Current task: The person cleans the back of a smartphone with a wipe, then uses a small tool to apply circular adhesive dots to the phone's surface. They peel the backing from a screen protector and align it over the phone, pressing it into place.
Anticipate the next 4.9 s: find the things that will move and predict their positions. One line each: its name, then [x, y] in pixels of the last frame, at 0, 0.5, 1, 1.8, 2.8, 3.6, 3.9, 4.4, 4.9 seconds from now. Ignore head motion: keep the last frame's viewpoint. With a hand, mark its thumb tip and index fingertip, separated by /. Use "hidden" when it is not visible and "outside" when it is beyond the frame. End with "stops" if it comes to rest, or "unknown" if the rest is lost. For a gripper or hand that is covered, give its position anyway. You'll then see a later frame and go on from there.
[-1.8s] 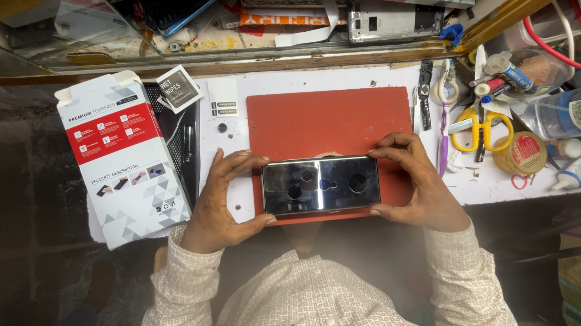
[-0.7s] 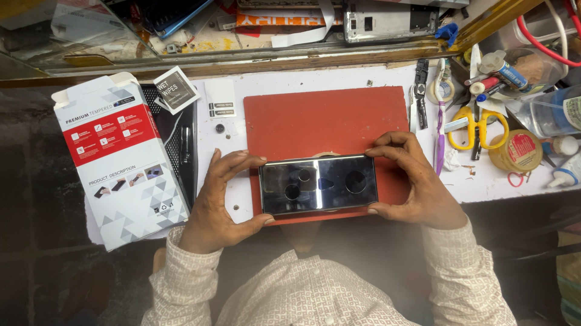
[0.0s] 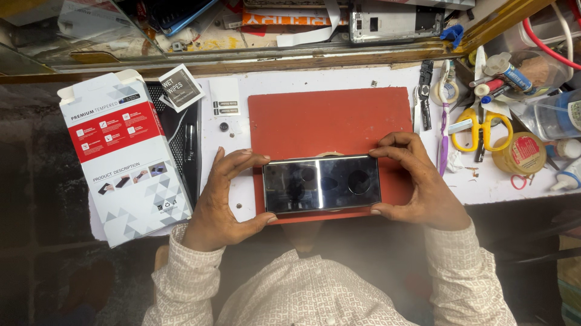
left hand: [274, 219]/[250, 156] [273, 219]/[250, 155] [273, 220]/[250, 155] [277, 227]/[253, 155] [276, 227]/[254, 154] [276, 228]/[252, 149] [274, 233]/[251, 148] [270, 237]/[246, 147] [246, 219]/[239, 143]
right hand: [371, 213]/[371, 155] [371, 214]/[371, 154] [371, 213]/[371, 154] [370, 215]/[371, 154] [370, 219]/[372, 151] [409, 198]/[389, 146] [416, 190]/[394, 144] [411, 185]/[399, 145] [421, 206]/[418, 188]

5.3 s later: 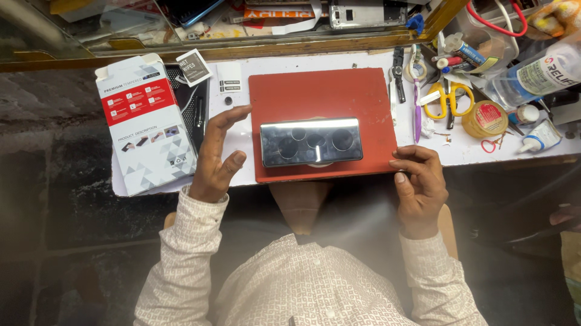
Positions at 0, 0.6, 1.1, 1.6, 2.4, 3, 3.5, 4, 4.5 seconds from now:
purple and white toothbrush: [417, 95] [417, 95] [417, 95] [417, 95] [419, 95] [468, 140] [377, 159] [365, 161] [367, 162]
left hand: [244, 155]/[242, 111] [241, 152]/[240, 126] [241, 153]/[239, 125] [239, 152]/[237, 124] [237, 152]/[236, 123] [240, 154]/[237, 126] [241, 156]/[240, 128] unknown
right hand: [396, 171]/[394, 163] [391, 171]/[387, 165] [397, 165]/[395, 158] [484, 127]/[487, 122] [419, 116]/[428, 101] [440, 140]/[442, 126] [342, 156]/[349, 146] [331, 158]/[334, 148] [332, 158]/[335, 149]

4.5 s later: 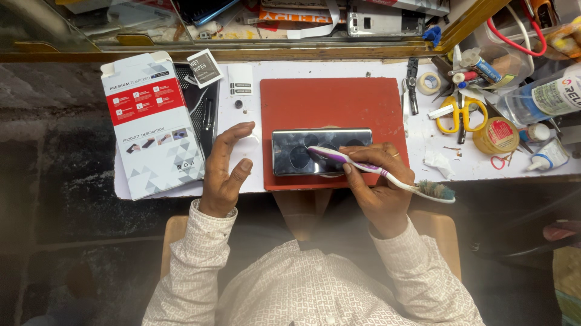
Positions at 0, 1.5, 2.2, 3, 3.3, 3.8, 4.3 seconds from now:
purple and white toothbrush: [382, 171] [498, 189] [498, 192] [494, 184] [493, 179] [494, 182] [459, 161]
right hand: [345, 165]/[349, 157] [454, 170]/[470, 168] [466, 179]/[473, 179] [462, 185]/[465, 184] [458, 185]/[457, 183] [479, 187]/[459, 189] [417, 172]/[430, 160]

